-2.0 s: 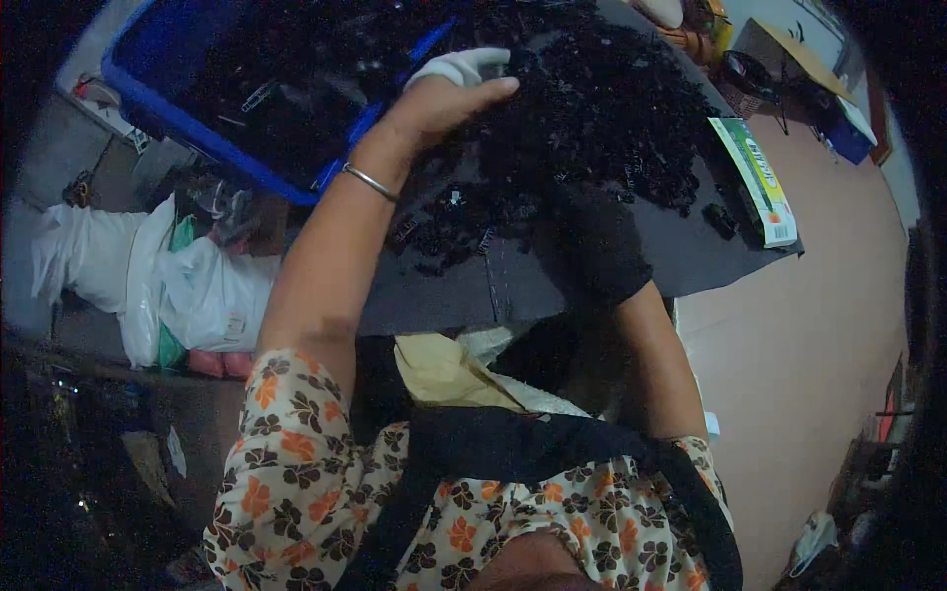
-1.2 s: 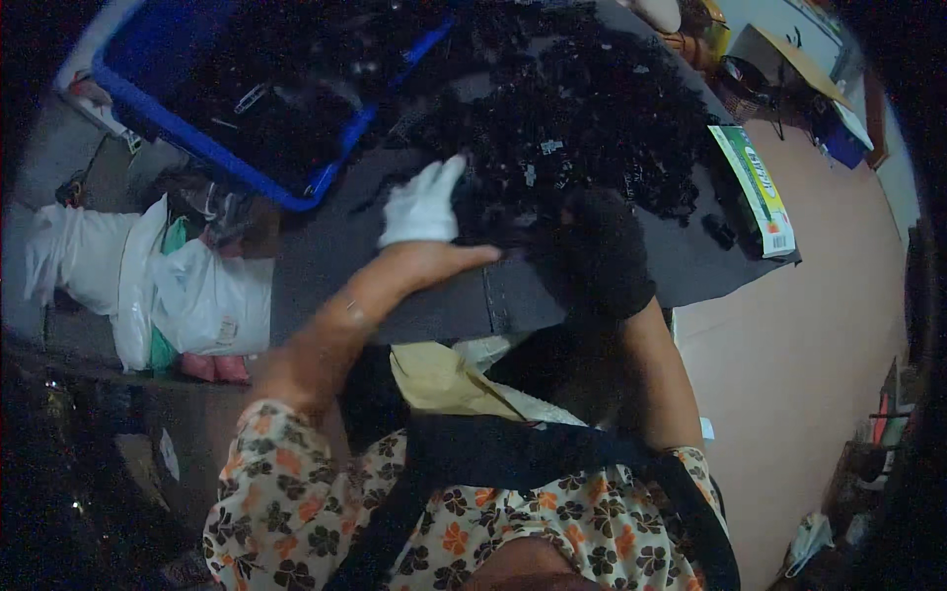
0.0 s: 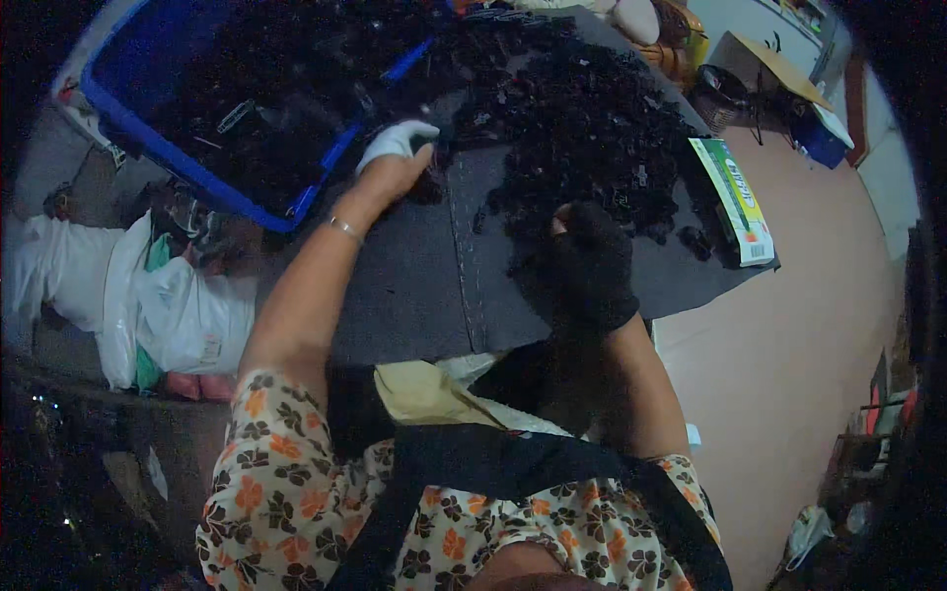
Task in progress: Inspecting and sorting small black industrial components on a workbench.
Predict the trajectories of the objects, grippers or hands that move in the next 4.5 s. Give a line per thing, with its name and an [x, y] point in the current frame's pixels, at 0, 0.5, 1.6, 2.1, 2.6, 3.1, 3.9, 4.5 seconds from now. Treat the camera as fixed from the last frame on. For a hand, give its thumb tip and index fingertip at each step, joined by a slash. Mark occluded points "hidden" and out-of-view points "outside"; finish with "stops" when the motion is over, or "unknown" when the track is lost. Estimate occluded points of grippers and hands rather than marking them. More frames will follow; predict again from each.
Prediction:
black plastic clip: [426, 154] [467, 190] [482, 253] [479, 255] [469, 286] [464, 284] [473, 273] [476, 338]
left hand: [438, 151]/[437, 130] [467, 203]/[467, 162] [475, 264]/[487, 227] [476, 266]/[479, 244] [454, 286]/[467, 267] [460, 285]/[462, 256] [470, 315]/[471, 283] [461, 345]/[463, 298]
right hand: [556, 223]/[557, 210] [555, 229]/[556, 220] [526, 274]/[519, 256] [520, 285]/[514, 271] [509, 288]/[508, 273] [512, 260]/[517, 260] [483, 295]/[487, 293] [502, 347]/[508, 316]

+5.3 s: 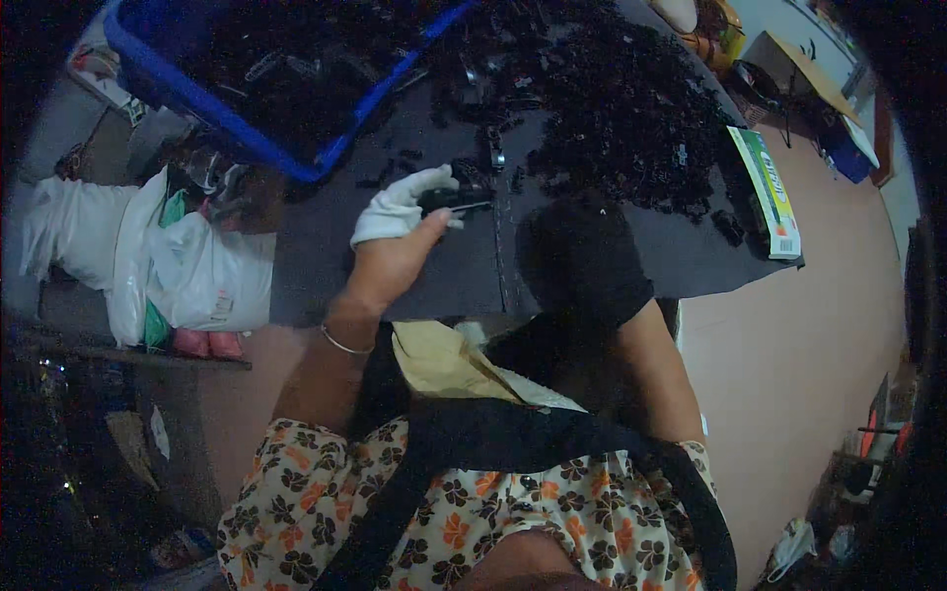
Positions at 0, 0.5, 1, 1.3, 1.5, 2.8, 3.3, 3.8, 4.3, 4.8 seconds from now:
black plastic clip: [457, 199] [496, 232] [497, 242] [504, 260] [502, 258] [497, 254] [486, 256] [499, 276] hidden hidden
black clip with shiny metal strip: [497, 151] [497, 151] [497, 151] [497, 151] [497, 151] [497, 151] [497, 151] [497, 151] [489, 153] [498, 218]
left hand: [444, 209]/[446, 176] [492, 249]/[503, 216] [498, 261]/[504, 225] [497, 265]/[504, 239] [492, 272]/[499, 244] [491, 235]/[502, 225] [486, 258]/[496, 237] [489, 288]/[498, 255] [484, 201]/[475, 174] [483, 229]/[489, 198]
right hand: [546, 242]/[541, 214] [550, 223]/[549, 209] [536, 266]/[529, 251] [521, 267]/[524, 237] [517, 277]/[521, 240] [525, 290]/[509, 262] [525, 292]/[512, 274] [514, 291]/[519, 268] [557, 250]/[569, 233] [537, 253]/[544, 228]

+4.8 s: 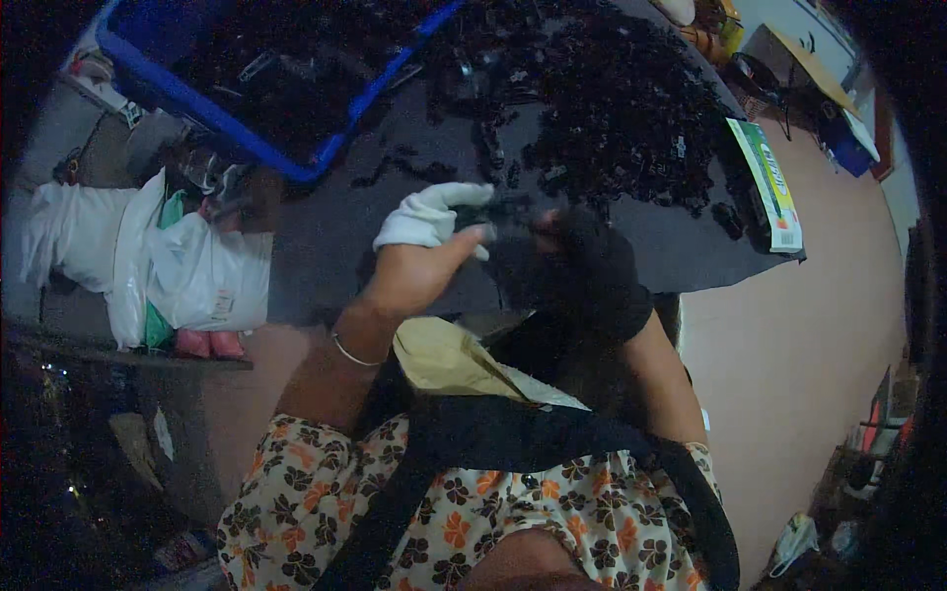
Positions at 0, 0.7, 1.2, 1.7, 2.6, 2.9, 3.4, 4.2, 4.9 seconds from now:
black clip with shiny metal strip: [491, 216] [502, 242] [501, 278] hidden hidden hidden hidden hidden hidden
black plastic clip: hidden hidden hidden [500, 135] [512, 227] [510, 231] [522, 254] [508, 239] hidden
left hand: [477, 227]/[483, 195] [497, 255]/[499, 225] [491, 278]/[493, 238] [496, 143]/[489, 117] [515, 242]/[521, 203] [514, 246]/[519, 213] [501, 268]/[511, 238] [515, 261]/[519, 208] [460, 156]/[460, 110]
right hand: [532, 250]/[539, 224] [534, 274]/[526, 256] [516, 297]/[524, 264] [587, 217]/[593, 201] [556, 254]/[550, 239] [551, 256]/[546, 240] [532, 266]/[544, 239] [535, 266]/[535, 251] [533, 312]/[542, 290]

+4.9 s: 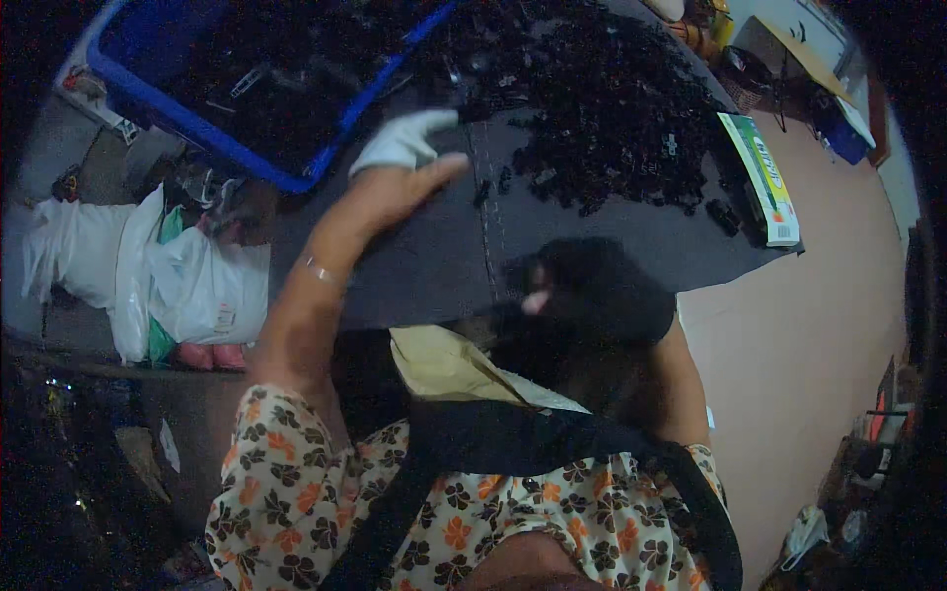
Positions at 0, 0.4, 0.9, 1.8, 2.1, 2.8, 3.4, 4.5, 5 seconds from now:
black plastic clip: hidden [469, 126] [484, 182] [509, 232] [519, 238] hidden hidden hidden hidden
black plastic clip: hidden hidden hidden hidden hidden [501, 94] [501, 173] [527, 235] hidden
left hand: [455, 164]/[453, 119] [468, 131]/[470, 104] [462, 191]/[476, 170] [510, 241]/[511, 210] [506, 245]/[508, 224] [498, 109]/[494, 88] [496, 185]/[504, 159] [518, 238]/[527, 222] [464, 103]/[456, 60]
right hand: [532, 317]/[540, 294] [565, 229]/[569, 218] [550, 226]/[560, 214] [540, 262]/[530, 238] [530, 252]/[536, 217] [581, 207]/[590, 191] [585, 213]/[588, 196] [546, 240]/[555, 217] [558, 236]/[566, 213]

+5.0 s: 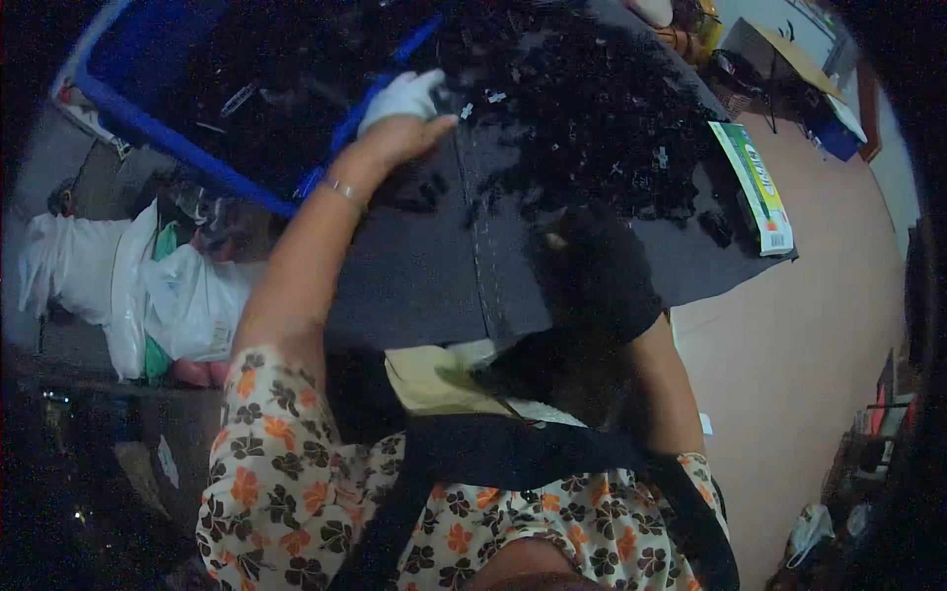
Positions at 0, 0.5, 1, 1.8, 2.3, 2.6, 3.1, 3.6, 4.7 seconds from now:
black plastic clip: hidden hidden [453, 171] [487, 211] [491, 243] [492, 245] [514, 228] [497, 272] hidden
black plastic clip: hidden hidden hidden hidden hidden hidden [404, 213] [404, 213] [443, 207]
left hand: [451, 118]/[442, 75] [464, 133]/[460, 110] [459, 188]/[455, 141] [478, 229]/[480, 196] [492, 260]/[500, 225] [487, 262]/[499, 229] [495, 275]/[518, 235] [485, 289]/[489, 258] [430, 209]/[436, 187]
right hand: [547, 252]/[555, 229] [549, 235]/[547, 202] [546, 232]/[540, 206] [555, 233]/[541, 224] [526, 269]/[525, 248] [532, 271]/[526, 253] [512, 256]/[516, 261] [505, 286]/[511, 250] [528, 249]/[514, 224]

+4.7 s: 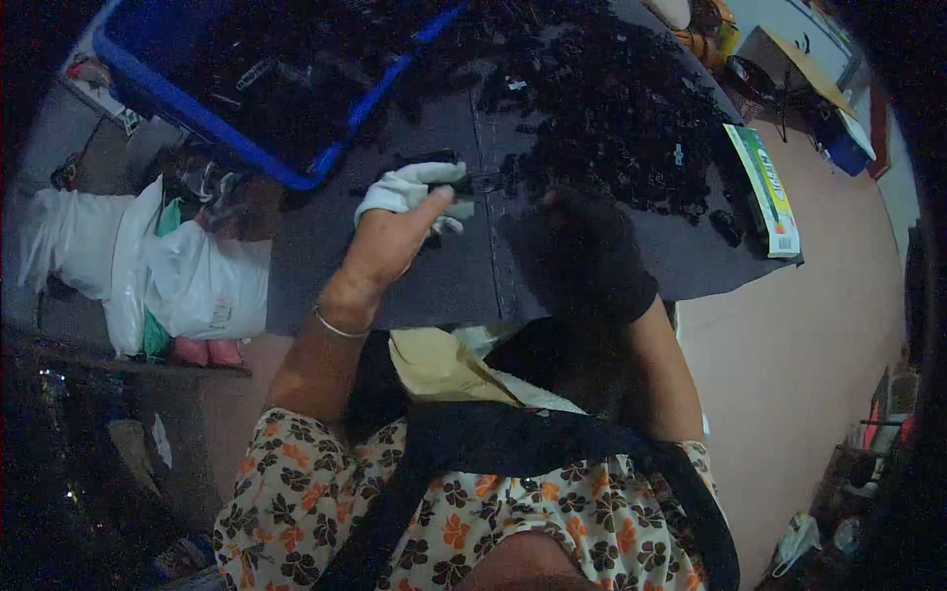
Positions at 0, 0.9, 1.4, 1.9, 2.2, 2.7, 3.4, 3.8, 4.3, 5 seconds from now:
black plastic clip: [465, 188] [504, 224] [513, 238] hidden hidden hidden hidden hidden hidden hidden
black plastic clip: [431, 160] [431, 160] [431, 160] [431, 160] [436, 159] [485, 189] [515, 237] [511, 243] [535, 216] [536, 259]
left hand: [451, 189]/[457, 167] [506, 243]/[512, 209] [508, 249]/[511, 225] [463, 228]/[472, 180] [417, 173]/[429, 148] [464, 182]/[479, 160] [515, 241]/[522, 222] [500, 250]/[515, 223] [517, 256]/[535, 219] [508, 267]/[525, 244]
right hand: [547, 234]/[535, 209] [548, 255]/[547, 243] [535, 258]/[533, 239] [562, 290]/[562, 266] [554, 209]/[552, 186] [540, 225]/[538, 209] [529, 282]/[538, 257] [544, 261]/[543, 249] [534, 237]/[538, 233] [532, 272]/[546, 245]

